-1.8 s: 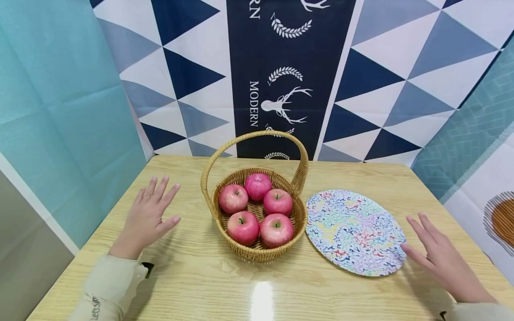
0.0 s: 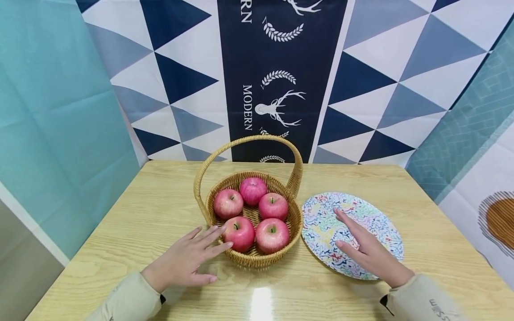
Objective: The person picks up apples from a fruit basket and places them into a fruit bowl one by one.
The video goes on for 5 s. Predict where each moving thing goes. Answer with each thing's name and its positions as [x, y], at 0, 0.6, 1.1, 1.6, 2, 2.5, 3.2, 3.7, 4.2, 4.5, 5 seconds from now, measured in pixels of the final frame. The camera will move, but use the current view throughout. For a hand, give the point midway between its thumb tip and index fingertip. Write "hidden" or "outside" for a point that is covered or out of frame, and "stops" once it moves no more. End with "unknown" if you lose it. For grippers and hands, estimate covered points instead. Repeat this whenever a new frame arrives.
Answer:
right hand: [343, 225] [332, 228] [322, 214] [304, 217] [295, 220] [282, 227] [274, 229] [272, 229] [271, 234] stops

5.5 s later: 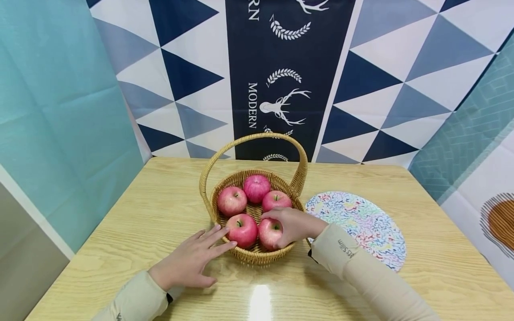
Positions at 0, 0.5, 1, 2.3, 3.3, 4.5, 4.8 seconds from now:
red apple: [274, 233] [274, 232] [274, 230] [283, 222] [297, 214] [318, 212] [322, 214]
right hand: [277, 231] [277, 230] [277, 228] [284, 221] [298, 212] [321, 211] [325, 213]

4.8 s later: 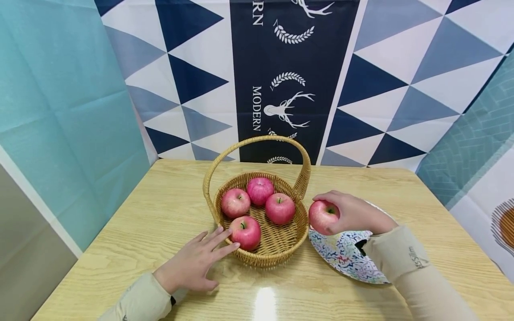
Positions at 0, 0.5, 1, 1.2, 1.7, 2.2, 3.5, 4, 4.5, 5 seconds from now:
red apple: [324, 217] [327, 224] [325, 226] [327, 228] [333, 230] [338, 225] [346, 220] [349, 213] [354, 204] [365, 199]
right hand: [328, 216] [330, 223] [329, 225] [330, 226] [335, 227] [342, 223] [348, 218] [351, 209] [357, 200] [367, 193]

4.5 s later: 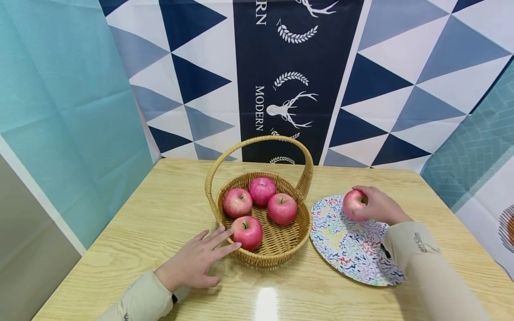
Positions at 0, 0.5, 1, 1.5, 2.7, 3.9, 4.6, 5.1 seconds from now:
red apple: [357, 205] [368, 200] [370, 203] [370, 206] hidden [373, 208] stops
right hand: [360, 201] [371, 194] [374, 195] [374, 198] [358, 178] [301, 207] [275, 216] [261, 230]

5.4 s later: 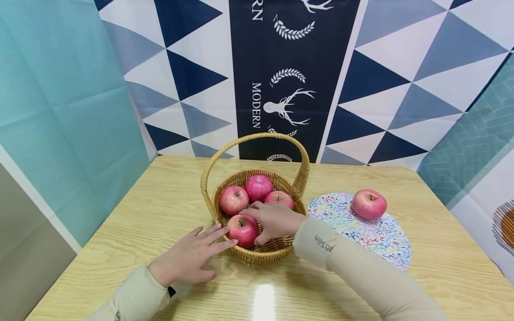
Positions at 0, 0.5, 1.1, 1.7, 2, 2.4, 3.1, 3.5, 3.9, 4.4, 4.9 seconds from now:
red apple: [243, 231] [243, 231] [243, 231] [243, 231] [243, 231] [243, 231] [244, 232] [247, 226] [252, 221] [265, 216] [280, 216]
right hand: [257, 229] [258, 231] [246, 215] [246, 225] [247, 231] [246, 233] [250, 237] [252, 229] [256, 223] [270, 219] [287, 219]

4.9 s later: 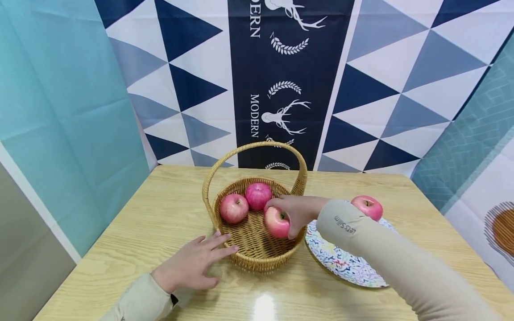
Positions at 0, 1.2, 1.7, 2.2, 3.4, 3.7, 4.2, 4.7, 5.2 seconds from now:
red apple: [279, 221] [321, 206] [342, 192] [337, 192] [324, 206] stops
right hand: [286, 224] [326, 211] [346, 196] [341, 193] [329, 203] [330, 202] [330, 199] [331, 196] [322, 187]

